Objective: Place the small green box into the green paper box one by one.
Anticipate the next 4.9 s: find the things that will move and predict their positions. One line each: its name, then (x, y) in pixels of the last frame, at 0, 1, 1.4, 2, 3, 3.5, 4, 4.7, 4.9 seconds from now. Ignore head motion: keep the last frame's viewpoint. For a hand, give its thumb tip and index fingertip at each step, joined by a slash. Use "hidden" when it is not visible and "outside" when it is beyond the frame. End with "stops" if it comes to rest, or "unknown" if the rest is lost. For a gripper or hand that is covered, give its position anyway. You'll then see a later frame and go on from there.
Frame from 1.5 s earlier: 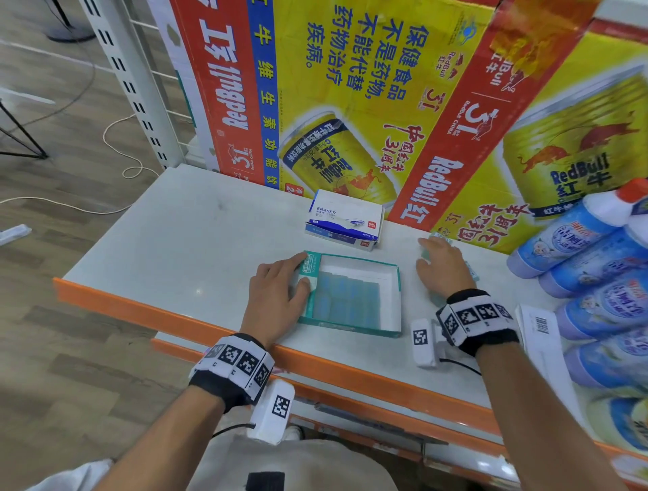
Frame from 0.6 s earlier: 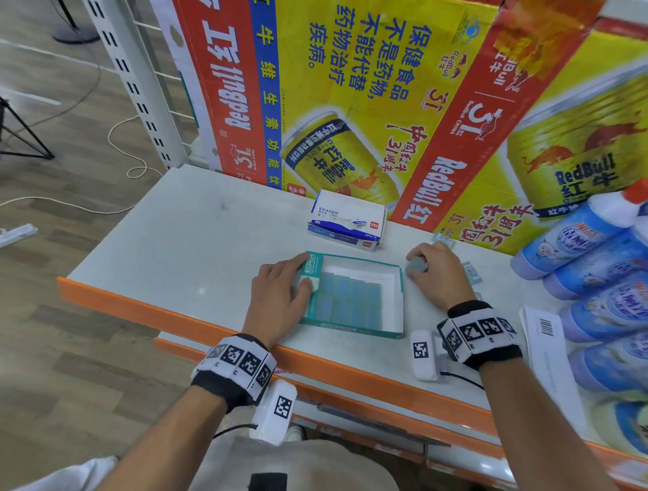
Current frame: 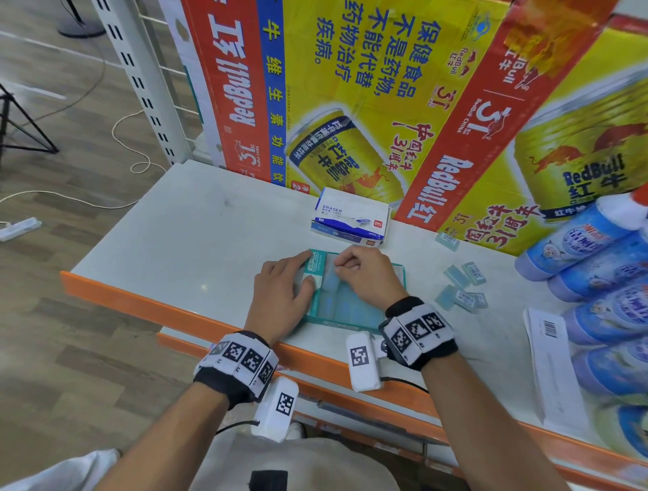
small green box: (457, 276) (449, 270) (437, 270) (349, 299) hidden hidden hidden hidden hidden
small green box: (447, 298) (447, 298) (447, 298) (447, 298) (447, 299) (448, 299) (459, 287) (371, 295) (372, 294)
left hand: (308, 276)/(309, 251) (308, 276)/(309, 251) (308, 276)/(309, 251) (308, 276)/(310, 251) (308, 276)/(306, 254) (322, 280)/(315, 273) (333, 285)/(326, 285) stops
right hand: (337, 268)/(335, 264) (455, 277)/(449, 267) (443, 273)/(431, 267) (350, 288)/(348, 285) (388, 278)/(375, 275) (437, 307)/(446, 286) (453, 285)/(448, 274) (373, 283)/(371, 280) (373, 284)/(367, 278)

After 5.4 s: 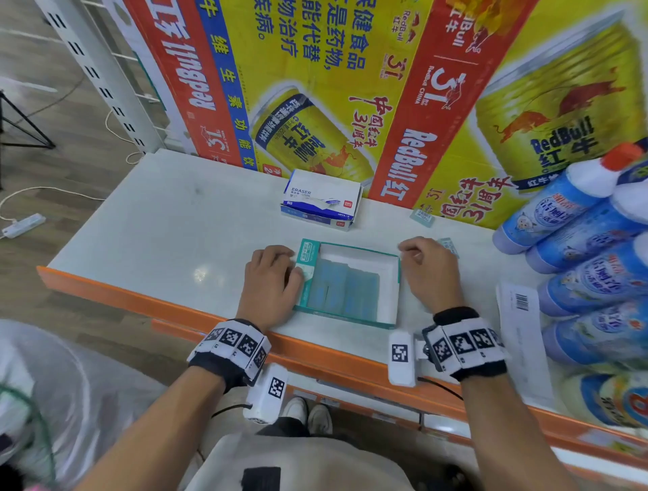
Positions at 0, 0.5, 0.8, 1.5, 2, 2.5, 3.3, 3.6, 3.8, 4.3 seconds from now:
small green box: (437, 270) (439, 263) (416, 273) (358, 298) (358, 300) hidden hidden hidden hidden hidden
small green box: (433, 299) (433, 299) (433, 299) (433, 299) (433, 299) (432, 293) (430, 282) (404, 270) (385, 270) (356, 278)
right hand: (410, 252)/(398, 245) (437, 263)/(435, 249) (412, 246)/(400, 239) (356, 284)/(357, 283) (356, 293)/(354, 292) (387, 281)/(378, 275) (426, 277)/(417, 267) (412, 259)/(408, 246) (390, 256)/(387, 252) (363, 265)/(355, 259)

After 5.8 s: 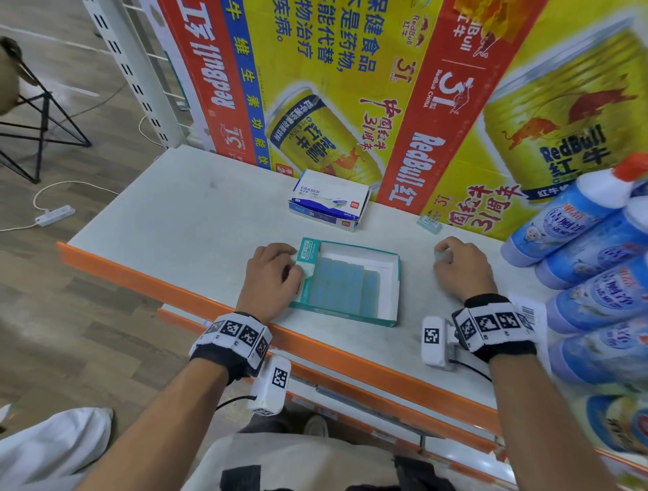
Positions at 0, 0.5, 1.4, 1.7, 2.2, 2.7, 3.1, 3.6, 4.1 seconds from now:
small green box: (443, 256) (404, 253) (371, 301) (369, 305) hidden hidden hidden hidden hidden
small green box: (429, 224) (429, 224) (429, 224) (429, 224) (423, 229) (410, 244) (397, 262) (374, 278) (372, 280)
right hand: (445, 261)/(438, 251) (407, 249)/(404, 238) (369, 295)/(371, 294) (393, 251)/(389, 254) (419, 244)/(420, 228) (418, 253)/(404, 237) (400, 255)/(396, 248) (379, 273)/(372, 268) (396, 277)/(398, 271)

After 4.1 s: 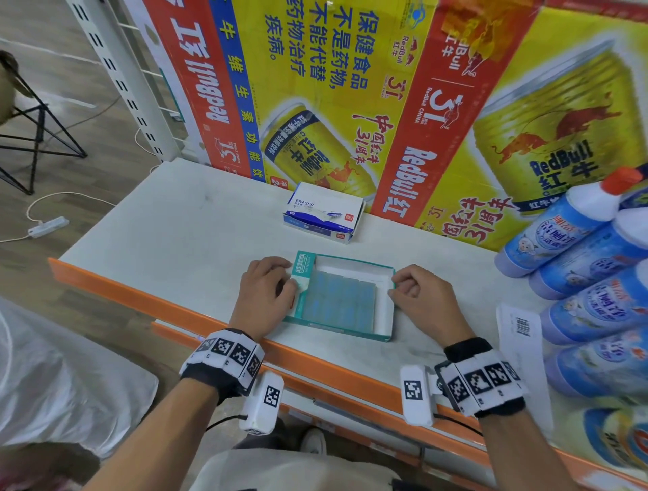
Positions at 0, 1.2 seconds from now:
green paper box: (341, 296) (403, 278)
left hand: (289, 280)/(290, 287) (362, 292)/(358, 266)
right hand: (391, 290)/(393, 283) (444, 295)/(452, 277)

